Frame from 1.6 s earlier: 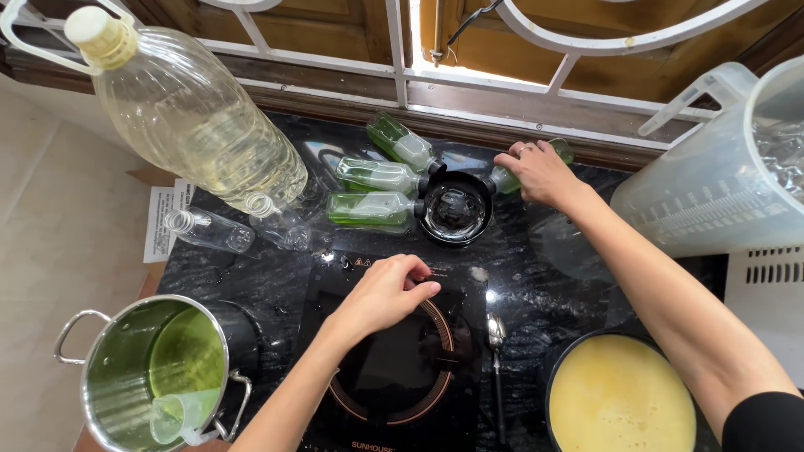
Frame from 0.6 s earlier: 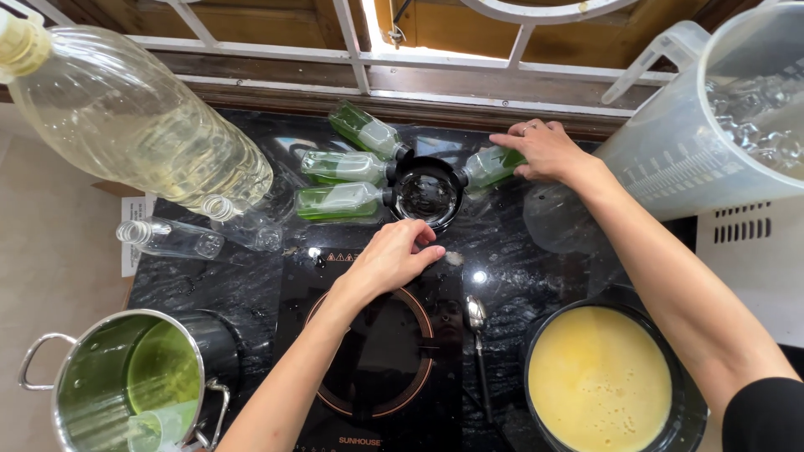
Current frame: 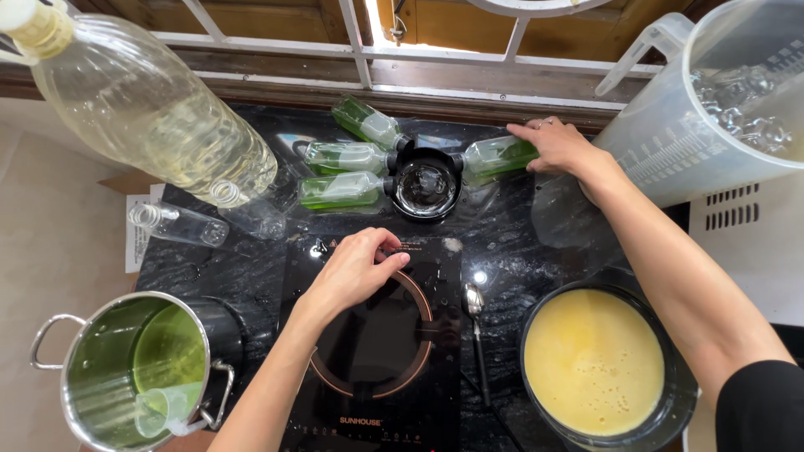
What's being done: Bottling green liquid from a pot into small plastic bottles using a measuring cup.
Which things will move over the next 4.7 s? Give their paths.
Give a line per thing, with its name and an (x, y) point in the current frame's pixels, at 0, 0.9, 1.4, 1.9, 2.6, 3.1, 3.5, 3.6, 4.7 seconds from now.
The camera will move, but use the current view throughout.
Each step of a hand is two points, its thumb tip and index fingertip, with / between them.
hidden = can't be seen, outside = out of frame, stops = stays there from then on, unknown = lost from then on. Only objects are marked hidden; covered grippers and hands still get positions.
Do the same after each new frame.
capped bottle of green liquid: (501, 156) outside stops
steel pot with two handles: (138, 372) (138, 372) (138, 372) (138, 372) (217, 396) (144, 438) outside outside outside
small plastic measuring cup: (163, 409) (163, 409) (163, 409) (163, 409) outside outside outside outside outside
left hand: (407, 259)/(394, 248) outside unknown
right hand: (534, 168)/(510, 126) (715, 425)/(690, 371) outside outside outside outside (236, 441)/(227, 435) (240, 441)/(232, 432) outside/(218, 450)

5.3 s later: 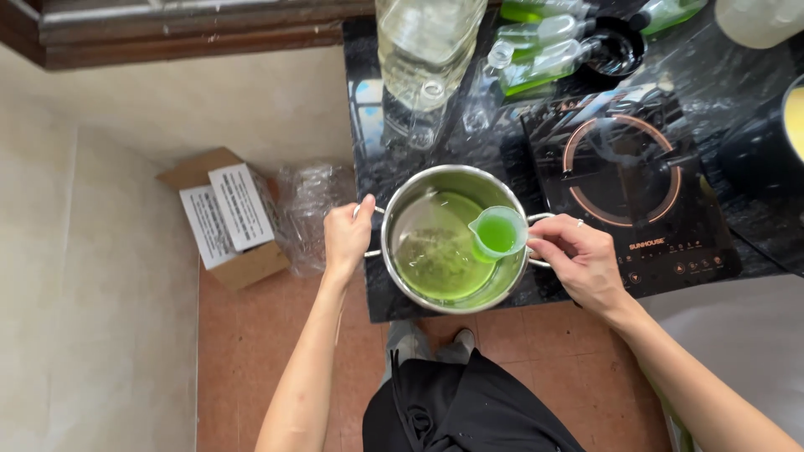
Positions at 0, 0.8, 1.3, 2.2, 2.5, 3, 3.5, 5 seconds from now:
steel pot with two handles: (454, 239) (444, 244) (444, 244) (444, 244) (444, 244) (444, 244) (444, 244) (490, 214)
small plastic measuring cup: (499, 232) (511, 234) (520, 212) (504, 177) (495, 173) (472, 160) (487, 212) (472, 250)
small open plastic bottle: (439, 99) (439, 99) (437, 155) (415, 190) (412, 191) (398, 181) (378, 130) (421, 107)
left hand: (370, 197)/(362, 226) (442, 157)/(411, 112) (429, 179)/(425, 128) (423, 216)/(419, 161) (423, 215)/(417, 160) (418, 206)/(411, 150) (395, 142)/(382, 100) (425, 152)/(416, 184)
right hand: (533, 242)/(528, 233) (553, 243)/(549, 233) (559, 212)/(558, 204) (521, 156)/(529, 147) (498, 153)/(503, 137) (483, 154)/(485, 135) (521, 217)/(514, 214) (496, 257)/(487, 249)

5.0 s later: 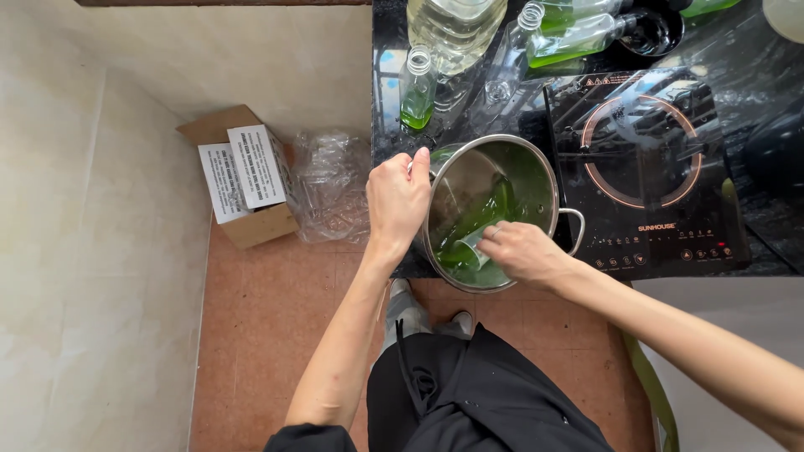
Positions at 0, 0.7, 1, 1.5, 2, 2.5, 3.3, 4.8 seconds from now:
steel pot with two handles: (489, 213) (452, 230) (452, 230) (452, 230) (452, 230) (452, 230) (452, 230) (457, 207)
small plastic measuring cup: (471, 249) (513, 201) (518, 204) (531, 148) (526, 127) (509, 130) (485, 225) (479, 288)
small open plastic bottle: (417, 90) (417, 90) (398, 132) (415, 133) (409, 130) (412, 126) (359, 114) (359, 114)
left hand: (421, 149)/(413, 181) (389, 171)/(361, 175) (420, 145)/(393, 104) (438, 168)/(444, 106) (447, 168)/(452, 103) (442, 162)/(444, 101) (398, 183)/(365, 187) (378, 196)/(359, 202)
right hand: (496, 255)/(487, 247) (553, 203)/(547, 195) (562, 199)/(554, 191) (557, 115)/(558, 110) (519, 95)/(527, 85) (530, 116)/(535, 105) (515, 226)/(513, 214) (507, 281)/(501, 275)

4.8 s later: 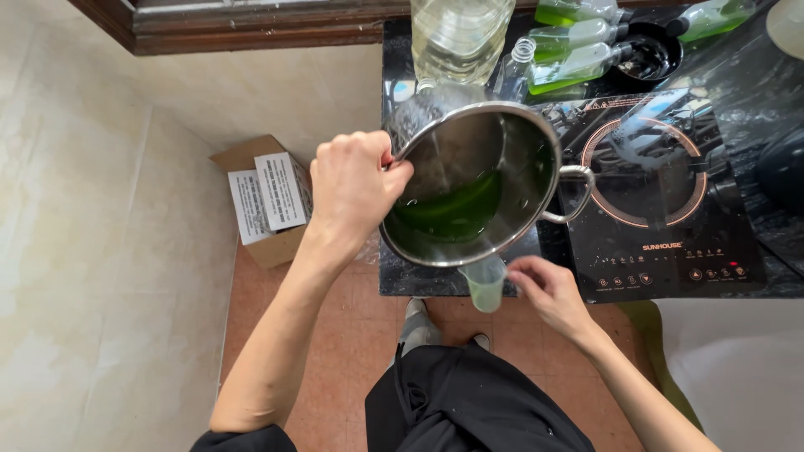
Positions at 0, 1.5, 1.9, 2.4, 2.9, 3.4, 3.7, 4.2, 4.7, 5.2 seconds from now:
steel pot with two handles: (467, 178) (430, 75) (438, 68) (430, 122) (410, 199) (424, 191) (406, 160) stops
small plastic measuring cup: (484, 280) (451, 206) (450, 201) (479, 231) (531, 264) (545, 229) (532, 207) (542, 196) (533, 99) (491, 91)
small open plastic bottle: (514, 70) (514, 70) (514, 70) (514, 70) (514, 70) (514, 70) (514, 70) (480, 56) (426, 72) (389, 103)
left hand: (399, 164)/(382, 168) (373, 103)/(345, 106) (380, 104)/(352, 108) (346, 118)/(328, 133) (342, 183)/(325, 195) (372, 189)/(356, 197) (390, 193)/(367, 188) (499, 93)/(473, 60) (451, 138)/(456, 78) (426, 151)/(423, 93)
right hand: (512, 277)/(507, 271) (481, 199)/(478, 195) (480, 197)/(477, 191) (510, 231)/(507, 225) (567, 274)/(563, 264) (588, 239)/(586, 228) (572, 218)/(571, 208) (585, 210)/(583, 200) (586, 84)/(589, 74) (513, 68)/(515, 59)

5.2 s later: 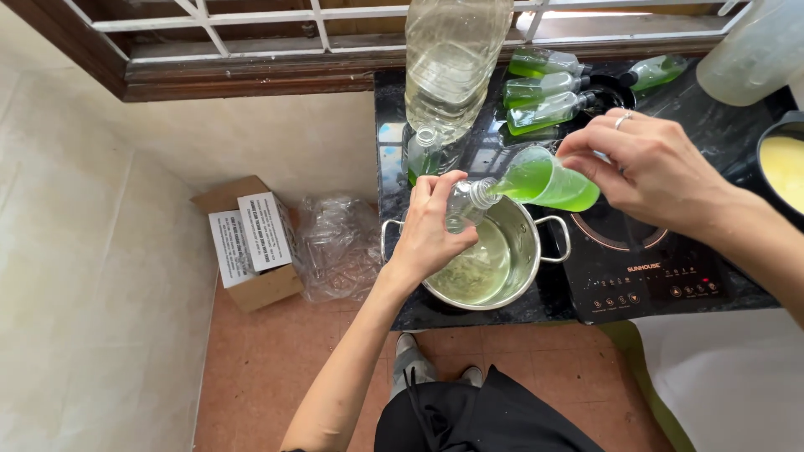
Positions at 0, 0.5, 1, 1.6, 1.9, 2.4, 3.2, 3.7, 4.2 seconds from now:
steel pot with two handles: (479, 251) (479, 251) (479, 251) (479, 251) (479, 251) (462, 246) (493, 187) (502, 146) (510, 129)
small plastic measuring cup: (548, 180) (549, 174) (533, 177) (541, 230) (532, 280) (537, 292) (484, 284) (466, 246) (456, 225)
small open plastic bottle: (465, 206) (469, 207) (483, 206) (483, 132) (476, 148) (489, 149) stops
left hand: (470, 227)/(463, 174) (478, 230)/(468, 177) (488, 230)/(479, 176) (493, 149)/(478, 101) (486, 157)/(469, 123) (410, 240)/(387, 229) (383, 192)/(374, 204) (390, 150)/(373, 171) (387, 148)/(374, 167)
right hand: (570, 160)/(569, 151) (556, 160)/(556, 143) (559, 164)/(528, 147) (582, 229)/(574, 223) (572, 284)/(562, 279) (577, 292)/(568, 285) (508, 268)/(502, 261) (495, 234)/(491, 231) (485, 213)/(483, 208)

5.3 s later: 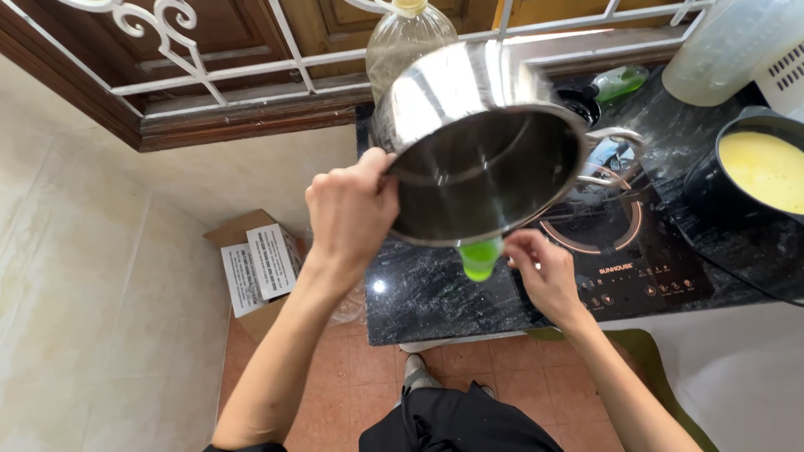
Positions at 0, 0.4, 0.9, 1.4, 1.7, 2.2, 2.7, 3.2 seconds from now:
steel pot with two handles: (480, 148) (440, 266) (448, 283) (466, 272) stops
small plastic measuring cup: (479, 256) (501, 340) (571, 289) (570, 156) (567, 144) stops
left hand: (391, 166)/(389, 166) (375, 262)/(375, 271) (392, 284)/(393, 290) (425, 260)/(406, 281) (411, 243)/(388, 245) (398, 236)/(381, 236) (399, 231)/(380, 226) (445, 192)/(422, 162)
right hand: (511, 247)/(509, 241) (530, 342)/(526, 339) (612, 293)/(607, 286) (596, 143)/(596, 140) (582, 131)/(582, 130) stops

